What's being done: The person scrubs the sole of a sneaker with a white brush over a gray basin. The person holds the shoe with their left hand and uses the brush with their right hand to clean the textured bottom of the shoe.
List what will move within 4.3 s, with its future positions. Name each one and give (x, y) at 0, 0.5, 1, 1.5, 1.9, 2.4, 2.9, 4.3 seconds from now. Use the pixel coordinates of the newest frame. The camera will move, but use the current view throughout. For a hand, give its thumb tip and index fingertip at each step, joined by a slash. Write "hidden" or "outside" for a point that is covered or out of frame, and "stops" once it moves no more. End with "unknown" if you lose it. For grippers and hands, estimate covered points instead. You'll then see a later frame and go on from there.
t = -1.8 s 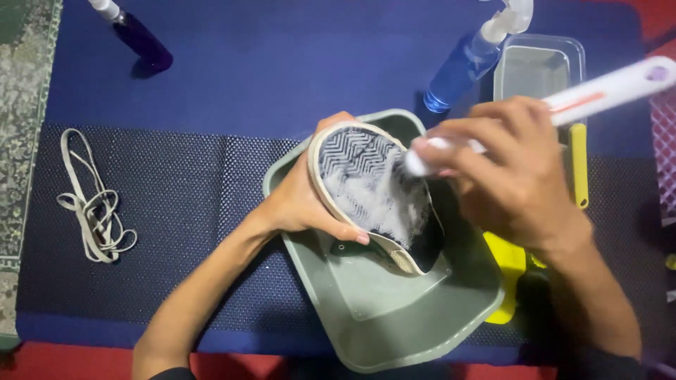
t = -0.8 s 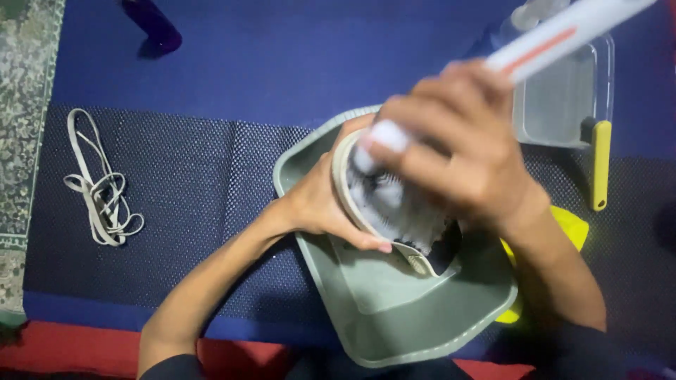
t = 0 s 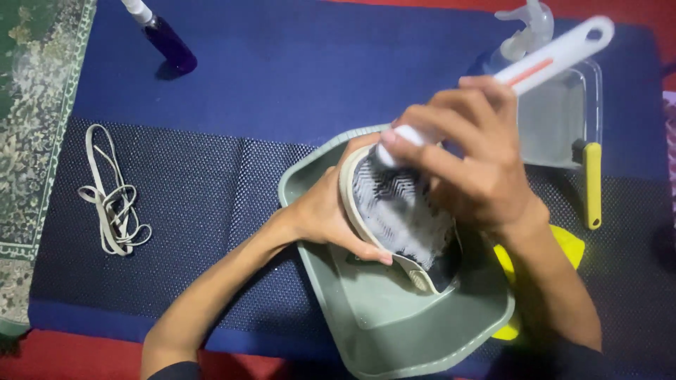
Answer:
patterned sneaker with white rim: (399, 216) (402, 222) (404, 220) (400, 223) (398, 227) (397, 231) (399, 227) (394, 222)
white brush with orange stripe: (494, 91) (501, 94) (522, 93) (521, 94) (519, 127) (520, 133) (535, 125) (540, 153)
left hand: (387, 260)/(388, 136) (386, 264)/(387, 140) (385, 265)/(391, 149) (381, 269)/(389, 153) (379, 274)/(394, 159) (379, 274)/(394, 163) (382, 269)/(393, 156) (380, 276)/(393, 160)
right hand: (399, 139)/(390, 135) (412, 159)/(390, 147) (426, 147)/(408, 149) (435, 139)/(412, 153) (391, 199)/(402, 201) (397, 201)/(412, 208) (403, 204)/(420, 206) (414, 207)/(407, 215)

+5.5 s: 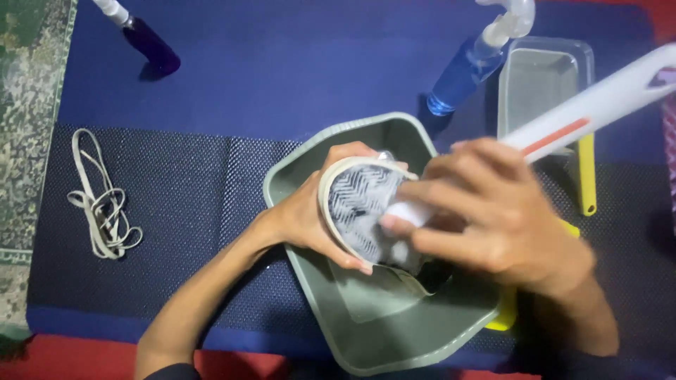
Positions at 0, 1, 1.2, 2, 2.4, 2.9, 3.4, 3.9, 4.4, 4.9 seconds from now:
white brush with orange stripe: (520, 152) (541, 137) (535, 147) (532, 137) (535, 127) (514, 122) (492, 124) (476, 103) (472, 111) (474, 112)
right hand: (389, 226)/(392, 220) (422, 203)/(422, 206) (418, 219)/(415, 211) (416, 193)/(417, 189) (426, 177)/(430, 181) (405, 192)/(391, 168) (373, 179)/(366, 178) (358, 172)/(355, 162) (379, 176)/(359, 166) (367, 185)/(360, 180)

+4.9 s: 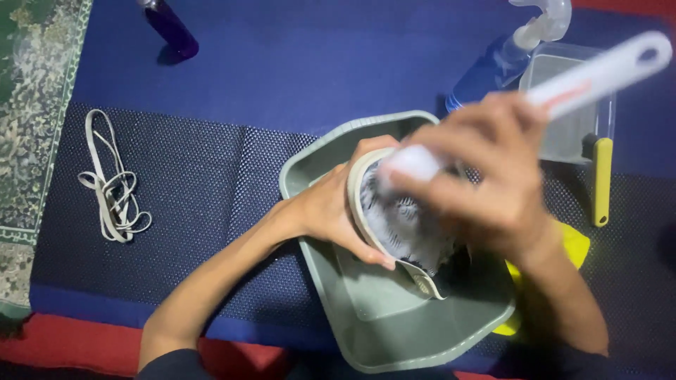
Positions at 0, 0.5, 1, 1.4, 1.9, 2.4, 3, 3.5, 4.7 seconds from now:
white brush with orange stripe: (523, 111) (527, 117) (522, 126) (528, 120) (565, 127) (568, 133) (571, 135) (582, 137) (591, 129)
right hand: (401, 179)/(393, 174) (402, 175)/(396, 173) (406, 194)/(391, 174) (411, 174)/(394, 175) (441, 166)/(431, 176) (427, 186)/(432, 183) (434, 199)/(455, 195) (430, 200)/(456, 193) (465, 179)/(462, 176)

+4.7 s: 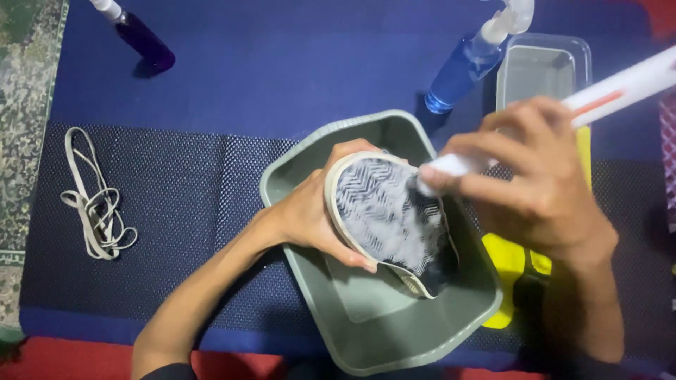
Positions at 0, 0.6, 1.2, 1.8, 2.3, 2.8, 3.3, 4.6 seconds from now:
white brush with orange stripe: (553, 119) (527, 149) (560, 118) (529, 143) (540, 144) (543, 139) (549, 139) (535, 149)
right hand: (438, 176)/(433, 173) (423, 219)/(398, 218) (453, 171)/(434, 171) (438, 211)/(409, 218) (432, 211)/(413, 219) (422, 219)/(418, 209) (428, 218)/(420, 214) (429, 233)/(416, 234)

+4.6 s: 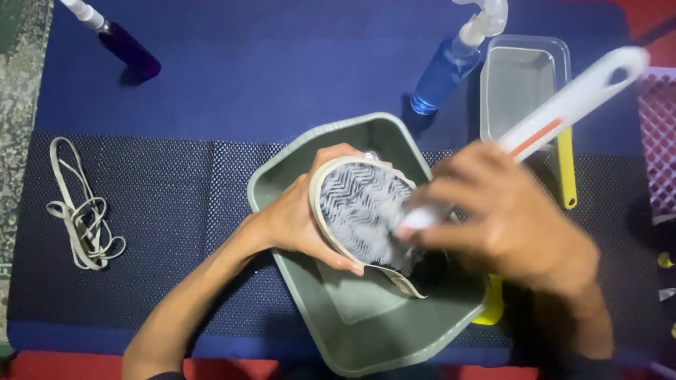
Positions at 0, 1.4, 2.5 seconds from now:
white brush with orange stripe: (515, 148) (533, 126) (519, 137)
right hand: (417, 232)/(403, 234) (447, 202)/(425, 203) (395, 212)/(392, 204)

